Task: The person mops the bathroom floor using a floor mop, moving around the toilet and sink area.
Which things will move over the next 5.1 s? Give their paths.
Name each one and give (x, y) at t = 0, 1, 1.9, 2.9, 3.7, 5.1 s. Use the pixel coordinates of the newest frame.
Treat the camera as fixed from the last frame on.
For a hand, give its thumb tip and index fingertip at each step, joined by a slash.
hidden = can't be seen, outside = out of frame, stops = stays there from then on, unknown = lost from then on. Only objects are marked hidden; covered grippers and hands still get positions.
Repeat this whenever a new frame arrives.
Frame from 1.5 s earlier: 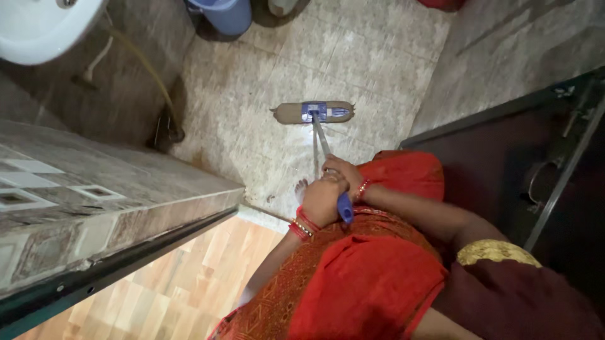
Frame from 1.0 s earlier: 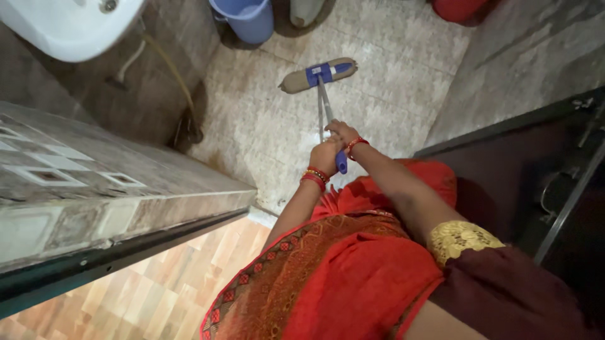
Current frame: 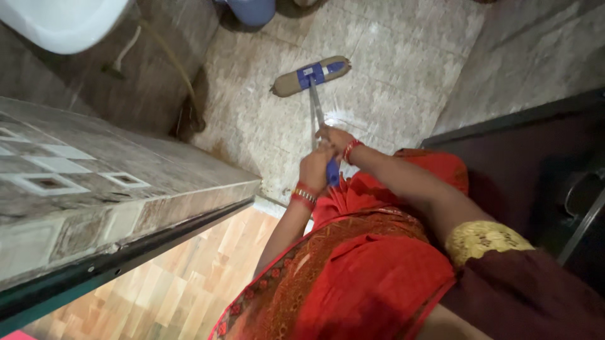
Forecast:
flat floor mop with grey pole and blue grip: (313, 85) (310, 121) (312, 134) (315, 102) (332, 88) (340, 98)
left hand: (339, 159)/(336, 154) (327, 202)/(323, 196) (312, 229)/(306, 223) (332, 200)/(329, 192) (351, 158)/(348, 148) (352, 189)/(351, 178)
right hand: (321, 144)/(313, 136) (317, 195)/(308, 182) (303, 208)/(299, 195) (320, 191)/(315, 168) (325, 148)/(327, 137) (333, 178)/(333, 156)

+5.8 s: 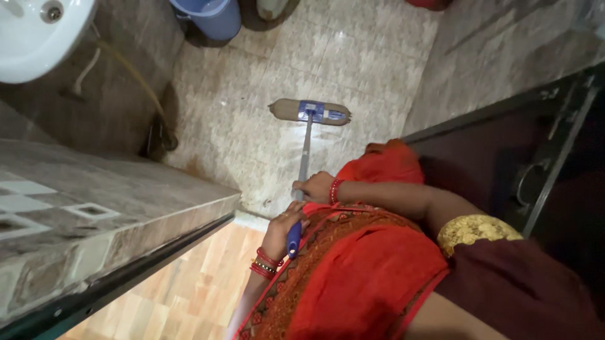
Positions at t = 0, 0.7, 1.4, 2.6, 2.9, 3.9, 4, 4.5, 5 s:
flat floor mop with grey pole and blue grip: (310, 120) (325, 36) (325, 103) (354, 42) (342, 94) (379, 35) (379, 41) (340, 97) (329, 80)
left hand: (306, 224)/(303, 216) (357, 123)/(367, 113) (304, 213)/(299, 201) (363, 142)/(370, 135) (309, 212)/(306, 198) (382, 123)/(386, 120) (375, 131)/(377, 130) (312, 213)/(307, 200) (320, 190)/(316, 186)
right hand: (302, 199)/(297, 188) (344, 109)/(337, 94) (305, 179)/(300, 169) (352, 110)/(345, 106) (315, 173)/(311, 166) (377, 113)/(374, 89) (371, 119)/(369, 94) (315, 181)/(313, 171) (318, 166)/(311, 156)

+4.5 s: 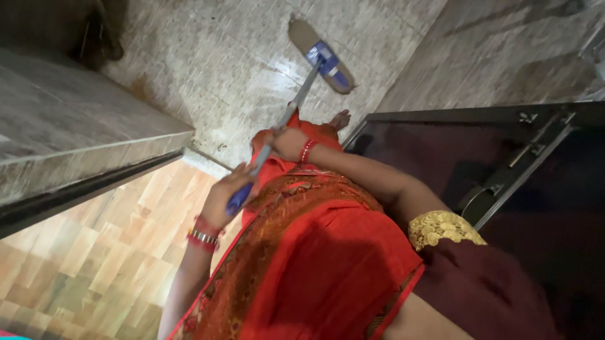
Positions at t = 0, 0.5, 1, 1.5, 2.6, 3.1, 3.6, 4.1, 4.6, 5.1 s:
flat floor mop with grey pole and blue grip: (316, 67) (308, 43) outside (310, 53) outside (288, 69) (269, 87) (286, 19) (273, 46) (252, 95)
left hand: (258, 192)/(256, 178) (271, 171)/(268, 165) (331, 96)/(328, 91) (269, 178)/(263, 164) (324, 71)/(317, 61) (283, 167)/(275, 158) (296, 144)/(287, 149) (371, 79)/(359, 78) (338, 119)/(331, 117) (361, 142)/(346, 144)
right hand: (272, 152)/(272, 141) (277, 138)/(271, 125) (329, 81)/(327, 55) (277, 137)/(267, 127) (314, 60)/(312, 45) (274, 143)/(264, 132) (273, 139)/(268, 129) (361, 83)/(357, 72) (301, 98)/(301, 93) (302, 125)/(301, 121)

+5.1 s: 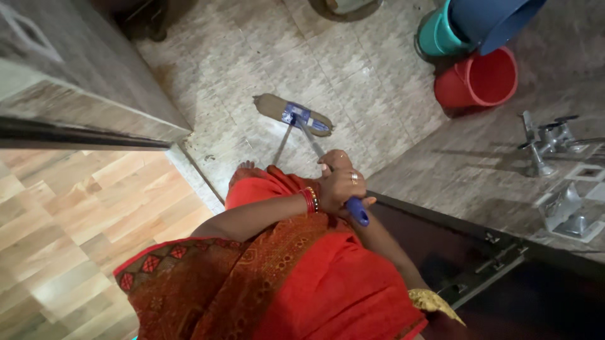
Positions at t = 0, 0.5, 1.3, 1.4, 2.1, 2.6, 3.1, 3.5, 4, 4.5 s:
flat floor mop with grey pole and blue grip: (300, 122) (323, 45) (299, 124) (298, 124) (317, 47) (305, 100) (312, 89) (326, 57) (330, 92) (344, 95)
left hand: (372, 203)/(358, 199) (358, 162)/(353, 158) (346, 217)/(333, 207) (346, 222)/(330, 212) (342, 168)/(333, 161) (326, 211)/(317, 197) (327, 201)/(317, 192) (337, 166)/(334, 156) (338, 215)/(336, 203) (334, 208)/(323, 200)
right hand: (324, 166)/(323, 162) (328, 127)/(329, 121) (303, 170)/(304, 165) (301, 174)/(302, 168) (317, 128)/(313, 121) (298, 160)/(299, 153) (297, 148)/(298, 147) (312, 120)/(311, 116) (320, 151)/(318, 147) (310, 154)/(311, 145)

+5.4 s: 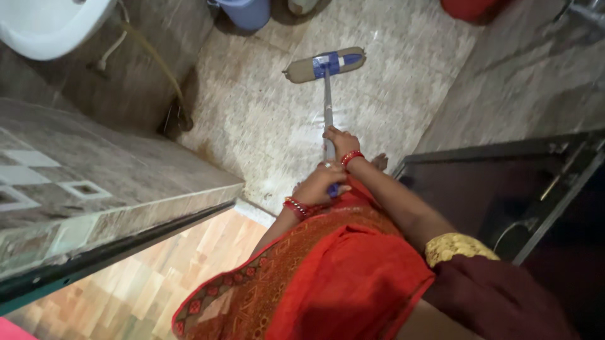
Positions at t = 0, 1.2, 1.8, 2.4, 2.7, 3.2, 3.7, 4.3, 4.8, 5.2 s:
flat floor mop with grey pole and blue grip: (327, 73) (358, 36) (365, 101) (381, 41) (394, 25) (386, 88) (386, 88) (408, 34) (408, 80) (406, 82)
left hand: (348, 189)/(342, 184) (378, 154)/(369, 150) (338, 214)/(330, 210) (373, 154)/(368, 151) (399, 144)/(397, 139) (339, 206)/(342, 197) (345, 211)/(346, 202) (403, 159)/(407, 150) (355, 196)/(359, 185) (359, 199)/(359, 188)
right hand: (328, 154)/(326, 137) (356, 114)/(347, 107) (329, 176)/(327, 163) (355, 119)/(350, 112) (379, 104)/(374, 97) (337, 168)/(336, 150) (343, 169)/(339, 159) (387, 106)/(384, 108) (349, 156)/(348, 144) (350, 157)/(350, 152)

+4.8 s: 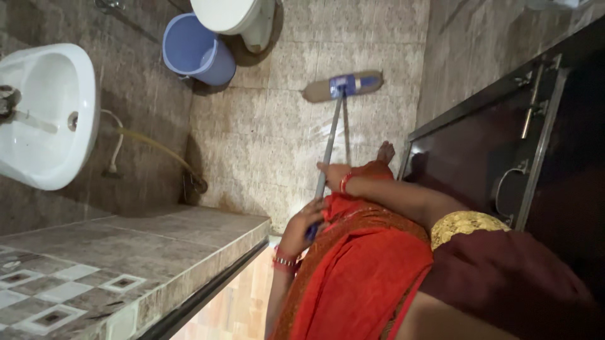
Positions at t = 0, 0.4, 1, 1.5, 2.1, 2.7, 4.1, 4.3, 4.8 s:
flat floor mop with grey pole and blue grip: (341, 94) (340, 97) (347, 40) (332, 102) (300, 98) (301, 67) (252, 86) (257, 101) (257, 180)
left hand: (327, 226)/(327, 213) (329, 229)/(326, 218) (360, 158)/(358, 152) (313, 233)/(308, 231) (304, 205)/(299, 205) (326, 163)/(322, 160) (314, 168)/(312, 163) (305, 198)/(301, 195) (283, 290)/(278, 284)
right hand: (323, 178)/(319, 166) (324, 178)/(323, 174) (347, 120)/(340, 112) (317, 194)/(312, 177) (304, 175)/(295, 165) (314, 152)/(306, 129) (302, 155)/(284, 142) (296, 182)/(281, 164) (276, 247)/(276, 239)

